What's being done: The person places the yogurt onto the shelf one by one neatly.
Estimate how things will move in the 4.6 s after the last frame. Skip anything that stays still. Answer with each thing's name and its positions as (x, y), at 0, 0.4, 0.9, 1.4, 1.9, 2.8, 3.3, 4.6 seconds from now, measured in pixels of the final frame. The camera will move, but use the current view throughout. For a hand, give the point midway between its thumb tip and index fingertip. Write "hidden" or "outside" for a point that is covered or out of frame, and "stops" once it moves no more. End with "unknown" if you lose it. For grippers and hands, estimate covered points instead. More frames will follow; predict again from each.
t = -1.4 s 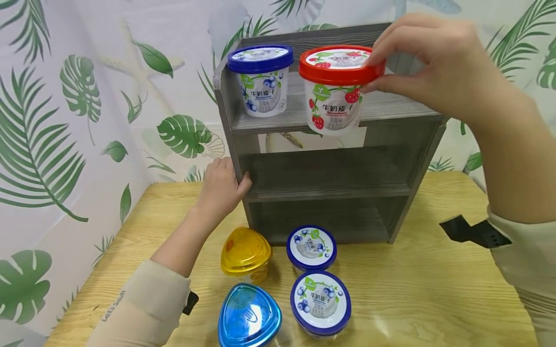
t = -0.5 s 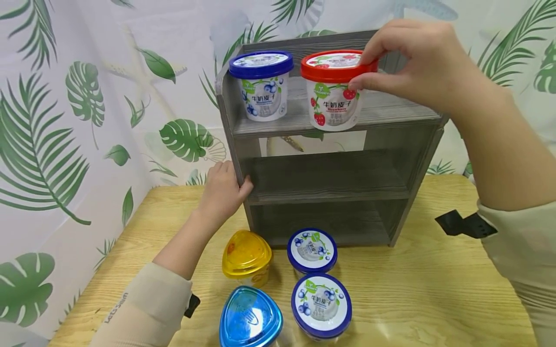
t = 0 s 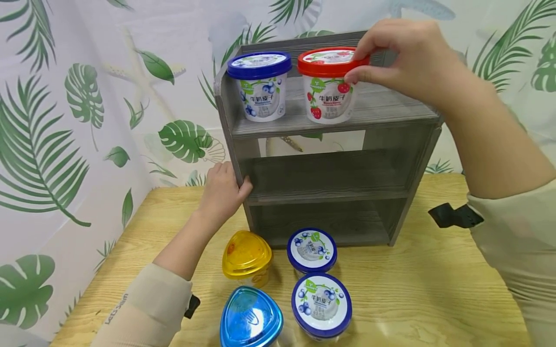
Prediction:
right hand: (357, 82) (355, 79) (352, 77) (351, 76) (350, 74) (359, 72) (354, 90) (345, 159)

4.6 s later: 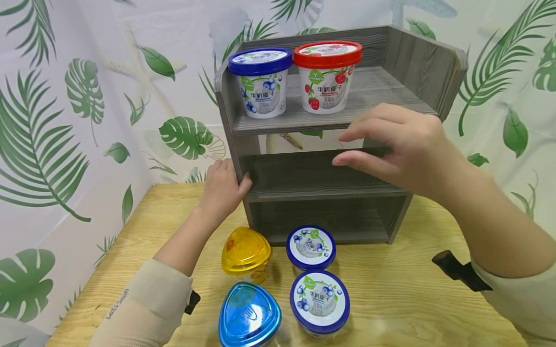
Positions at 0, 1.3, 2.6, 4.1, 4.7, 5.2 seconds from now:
right hand: (345, 156) (331, 251) (331, 306) (328, 319) stops

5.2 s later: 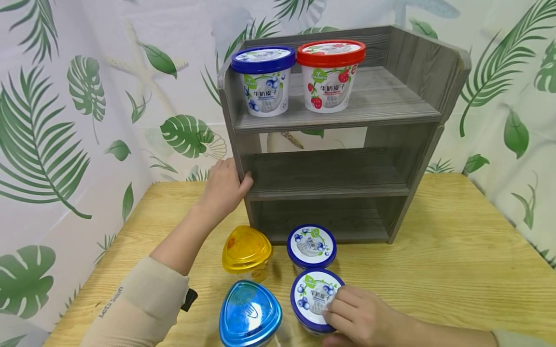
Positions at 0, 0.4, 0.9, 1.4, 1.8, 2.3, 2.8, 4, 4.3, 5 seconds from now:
blue-lidded blueberry yogurt cup: (320, 303) (320, 302) (320, 302) (322, 303) (323, 305) (322, 311) (322, 308) (328, 278) (331, 268) (334, 250)
right hand: (329, 319) (328, 315) (329, 313) (333, 317) (334, 319) (338, 324) (339, 324) (345, 297) (347, 289) (348, 266)

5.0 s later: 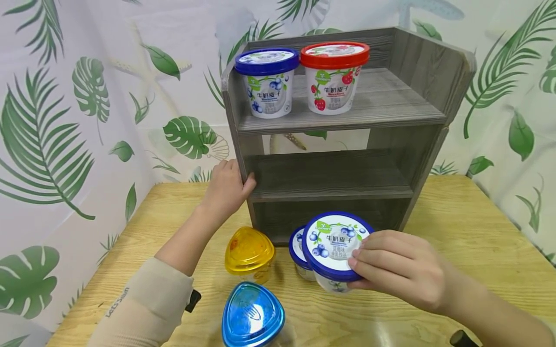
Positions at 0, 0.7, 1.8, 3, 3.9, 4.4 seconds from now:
blue-lidded blueberry yogurt cup: (339, 253) (349, 228) (346, 203) (329, 171) (356, 130) (374, 115)
right hand: (352, 269) (364, 243) (362, 219) (349, 180) (387, 134) (397, 115)

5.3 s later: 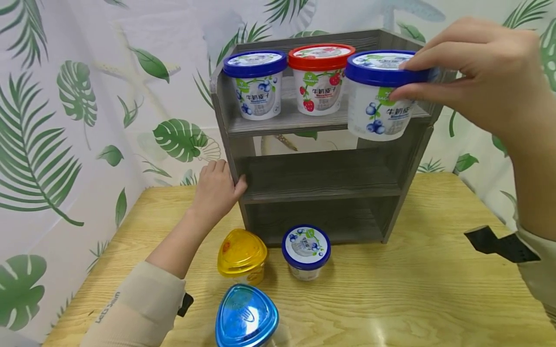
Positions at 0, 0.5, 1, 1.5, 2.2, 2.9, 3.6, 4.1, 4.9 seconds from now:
blue-lidded blueberry yogurt cup: (385, 95) (394, 91) (398, 84) (398, 83) (393, 79) (389, 75) stops
right hand: (403, 88) (409, 84) (411, 81) (409, 82) (402, 77) (397, 71) (395, 71) (399, 61) (392, 80)

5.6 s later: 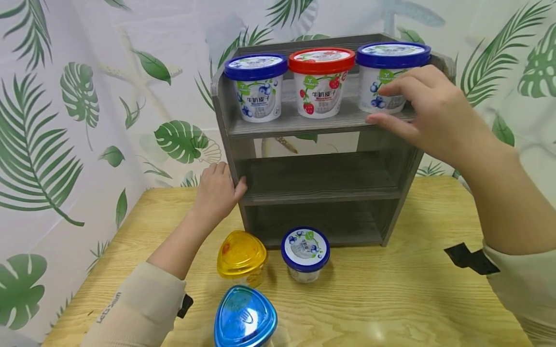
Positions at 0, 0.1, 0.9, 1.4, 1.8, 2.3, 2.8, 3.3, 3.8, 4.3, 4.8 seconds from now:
right hand: (379, 114) (377, 117) (371, 145) (364, 168) (354, 193) (341, 225) (331, 246) (322, 256) (316, 257) stops

